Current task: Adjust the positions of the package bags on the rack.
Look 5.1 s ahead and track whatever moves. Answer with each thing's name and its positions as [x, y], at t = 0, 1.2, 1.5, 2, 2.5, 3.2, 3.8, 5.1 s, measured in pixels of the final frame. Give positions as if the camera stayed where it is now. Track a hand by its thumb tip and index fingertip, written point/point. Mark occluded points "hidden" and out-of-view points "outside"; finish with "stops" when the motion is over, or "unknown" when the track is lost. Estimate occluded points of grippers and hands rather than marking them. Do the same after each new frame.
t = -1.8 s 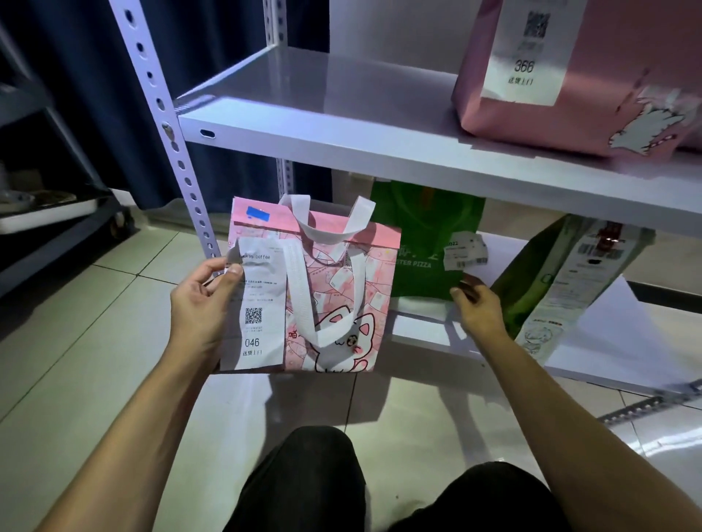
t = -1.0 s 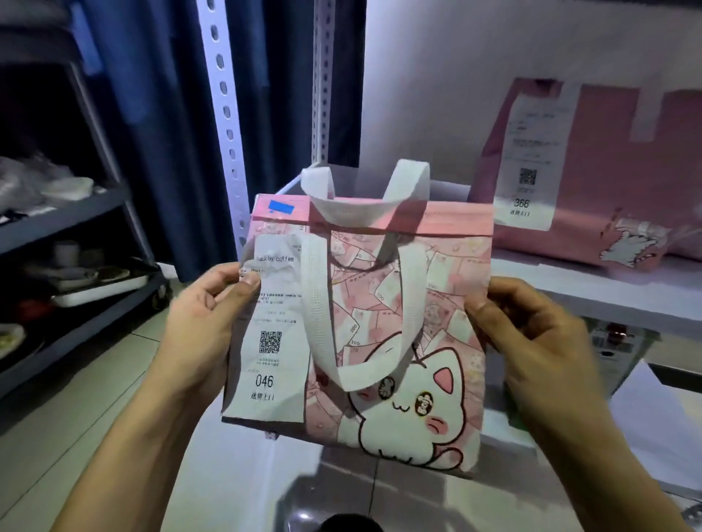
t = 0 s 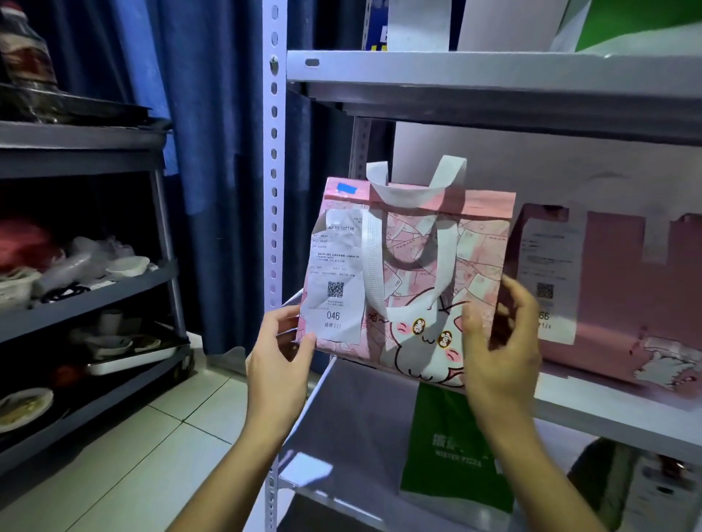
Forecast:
pink cat tote bag with receipt 046: [404, 280] [398, 251] [400, 242] stops
plain pink bag with receipt 366: [609, 296] [609, 296] [609, 296] [609, 296] [599, 289] [595, 303] [605, 302] [637, 311]
narrow green bag with long receipt: [631, 490] [631, 490] [631, 490] [631, 490] [631, 490] [631, 490] [631, 490] outside
left hand: [313, 331]/[305, 311] [343, 332]/[345, 328] [386, 356]/[392, 344] [441, 317]/[440, 288] [506, 328]/[507, 307] [520, 326]/[514, 316] [518, 329]/[515, 306] [542, 286]/[551, 286]
right hand: [470, 307]/[497, 282] [455, 315]/[458, 319] [486, 357]/[490, 333] [617, 354]/[616, 334] outside outside outside outside

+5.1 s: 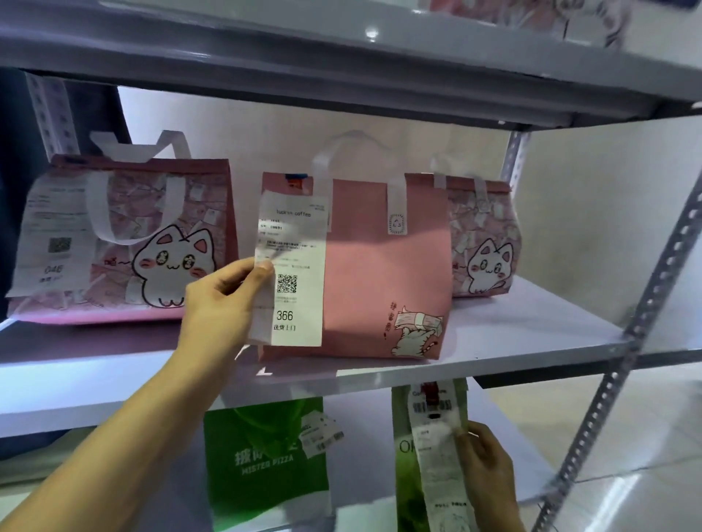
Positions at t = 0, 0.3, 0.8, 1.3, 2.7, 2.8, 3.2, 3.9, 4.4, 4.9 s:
plain pink bag with receipt 366: [356, 267] [401, 276] [480, 261] [485, 267] [485, 267] [485, 267] [485, 267] [485, 267] [459, 272] [458, 275]
narrow green bag with long receipt: [431, 461] [440, 479] [432, 505] outside [316, 231] [312, 230] [309, 232] [295, 243] stops
pink cat bag with small label J8022: [483, 236] [483, 236] [483, 236] [483, 236] [483, 236] [483, 236] [483, 236] [483, 236] [483, 236] [494, 213]
left hand: [268, 262]/[278, 260] [311, 266]/[321, 267] [413, 258]/[430, 273] [314, 304]/[333, 293] [277, 281]/[285, 255] [276, 275]/[290, 268] [261, 263]/[275, 277] [403, 282]/[387, 247] [429, 278]/[428, 259] [423, 280]/[427, 260]
right hand: [454, 430]/[450, 431] [466, 450]/[460, 452] [460, 478]/[455, 480] [430, 481]/[417, 483] [339, 297]/[326, 289] [336, 286]/[323, 284] [323, 277]/[320, 274] [581, 277]/[603, 250] [555, 268]/[537, 274] [503, 241]/[505, 240]

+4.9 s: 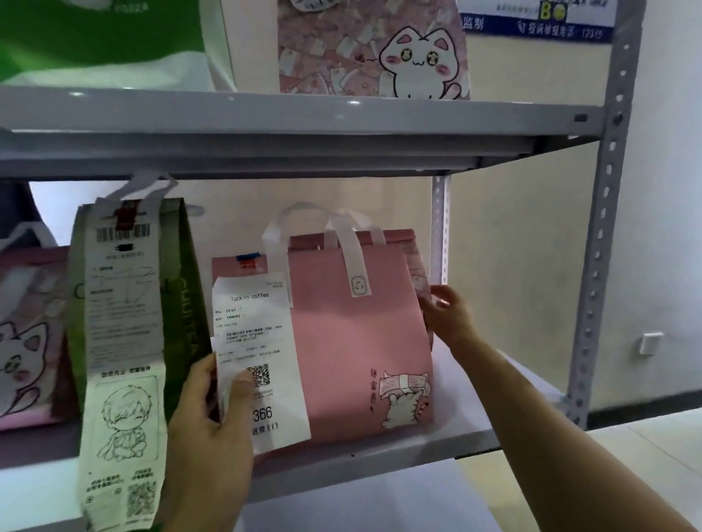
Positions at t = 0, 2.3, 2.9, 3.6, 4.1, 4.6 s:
plain pink bag with receipt 366: [327, 349] [376, 305] stops
pink cat bag with small label J8022: [408, 263] hidden outside outside outside [358, 520]

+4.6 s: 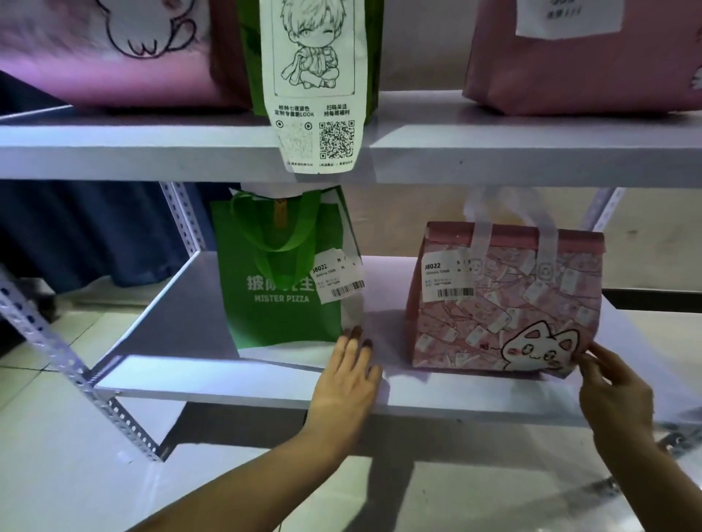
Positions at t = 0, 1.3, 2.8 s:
narrow green bag with long receipt: [313, 60] [313, 60] [379, 21]
left hand: [357, 386]/[378, 346] [348, 308]/[369, 298] [342, 63]/[335, 49]
right hand: [585, 356]/[583, 342] [540, 291]/[540, 286] [388, 61]/[396, 32]

